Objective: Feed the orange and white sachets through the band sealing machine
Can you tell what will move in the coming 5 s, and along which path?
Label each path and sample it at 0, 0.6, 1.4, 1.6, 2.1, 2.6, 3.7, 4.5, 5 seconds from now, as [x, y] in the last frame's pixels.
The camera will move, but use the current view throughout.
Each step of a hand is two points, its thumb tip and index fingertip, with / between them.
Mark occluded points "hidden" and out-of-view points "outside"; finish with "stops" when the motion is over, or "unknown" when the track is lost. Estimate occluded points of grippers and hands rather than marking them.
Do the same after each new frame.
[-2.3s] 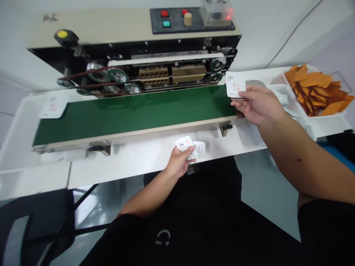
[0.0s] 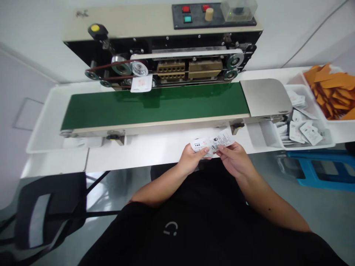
white sachet: [222, 140] [240, 126] [246, 124] [256, 101] [248, 66] [141, 64] stops
white sachet: [200, 146] [200, 147] [201, 146] [200, 146] [197, 143] [196, 143] [222, 137] [235, 128] [254, 90]
left hand: [210, 148]/[210, 142] [208, 147]/[208, 145] [210, 147]/[210, 145] [209, 146]/[208, 144] [205, 143]/[206, 142] [204, 142]/[204, 142] [219, 145]/[213, 127] [227, 147]/[231, 143] [252, 99]/[247, 100]
right hand: [218, 145]/[219, 142] [235, 131]/[235, 129] [251, 129]/[247, 124] [245, 111]/[253, 99] [244, 80]/[250, 74] [246, 75]/[251, 71] [233, 140]/[228, 135] [239, 136]/[230, 132] [263, 155]/[255, 152]

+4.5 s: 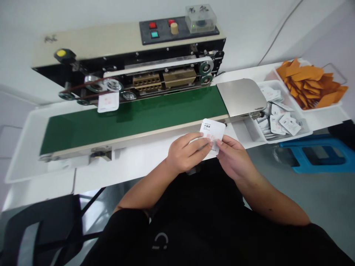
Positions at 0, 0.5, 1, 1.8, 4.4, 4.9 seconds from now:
white sachet: [212, 133] [225, 95] [218, 77] [183, 86] [183, 86] hidden
left hand: [208, 151]/[211, 147] [224, 104]/[221, 104] [223, 82]/[217, 90] [214, 165]/[212, 163] [194, 169]/[196, 167] [195, 167]/[196, 167]
right hand: [215, 140]/[209, 137] [246, 153]/[240, 151] [253, 154]/[246, 152] [296, 124]/[295, 118] unknown

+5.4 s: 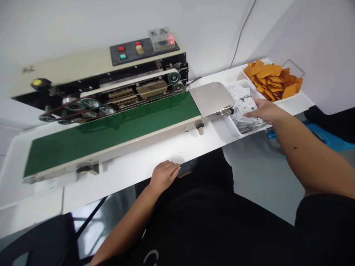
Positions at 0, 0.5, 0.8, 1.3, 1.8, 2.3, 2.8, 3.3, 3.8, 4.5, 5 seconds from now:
bunch of white sachets: hidden [261, 99] [267, 96] [197, 151] [188, 149] [192, 148] [183, 148] [180, 147] [188, 142] [195, 144] [201, 145]
left hand: [179, 168]/[180, 168] [181, 167]/[182, 167] [185, 164]/[187, 164] [193, 156]/[191, 146] [190, 164]/[177, 142] [187, 157]/[184, 151] [180, 149]/[180, 143] [176, 149]/[172, 142] [193, 157]/[192, 145] [196, 152]/[203, 144] unknown

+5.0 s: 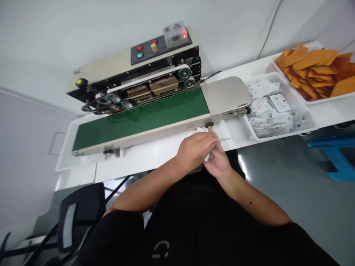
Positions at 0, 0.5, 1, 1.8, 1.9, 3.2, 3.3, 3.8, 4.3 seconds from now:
bunch of white sachets: [205, 144] [221, 146] [228, 148] [217, 144] [216, 145] [220, 145] [221, 144] [226, 144] [225, 144]
white sachet: hidden [214, 83] [205, 75] [125, 98] stops
white sachet: hidden hidden hidden hidden hidden [217, 117] [214, 105] [203, 79] [117, 97]
right hand: [206, 146]/[210, 132] [224, 148]/[226, 132] [232, 150]/[231, 133] [217, 149]/[217, 139] [217, 149]/[216, 139] [221, 143]/[216, 139] [221, 144]/[217, 141] [226, 145]/[222, 141] [225, 144]/[221, 140]

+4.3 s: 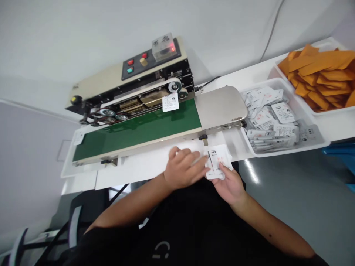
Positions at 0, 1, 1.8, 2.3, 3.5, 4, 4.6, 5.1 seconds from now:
bunch of white sachets: [218, 161] [196, 168] [211, 163] [214, 160] [193, 168] [202, 167] [215, 162] [212, 165]
white sachet: hidden hidden [186, 101] [181, 97] [93, 131] stops
white sachet: hidden hidden hidden hidden [185, 170] [180, 128] [185, 98] [172, 104]
left hand: [207, 165]/[205, 154] [188, 181]/[196, 174] [180, 108]/[183, 111] [189, 110]/[187, 102] [186, 180]/[190, 170] [178, 132]/[184, 129] [183, 104]/[184, 101] [180, 119]/[184, 118]
right hand: [217, 162]/[214, 156] [201, 163]/[199, 152] [210, 162]/[212, 149] [214, 159]/[214, 147] [195, 165]/[194, 154] [204, 163]/[200, 156] [216, 157]/[211, 151] [213, 160]/[207, 155]

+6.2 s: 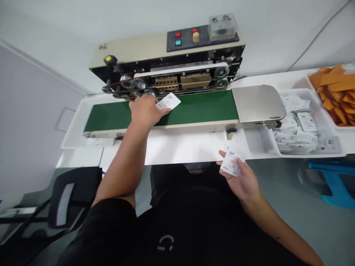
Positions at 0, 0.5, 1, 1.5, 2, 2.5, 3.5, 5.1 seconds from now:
bunch of white sachets: [232, 163] [232, 162] [239, 163] [250, 163] [257, 163] [257, 162] [226, 141] [193, 90]
white sachet: [168, 102] [189, 105] [222, 97] [256, 87] [237, 80] [218, 84] stops
left hand: [169, 107]/[158, 103] [187, 119]/[186, 107] unknown
right hand: [236, 157]/[229, 151] [235, 158]/[228, 152] [244, 159]/[236, 153] [258, 159]/[249, 154] [266, 158]/[256, 153] [261, 160]/[255, 152] [229, 146]/[232, 155] [307, 124]/[310, 122]

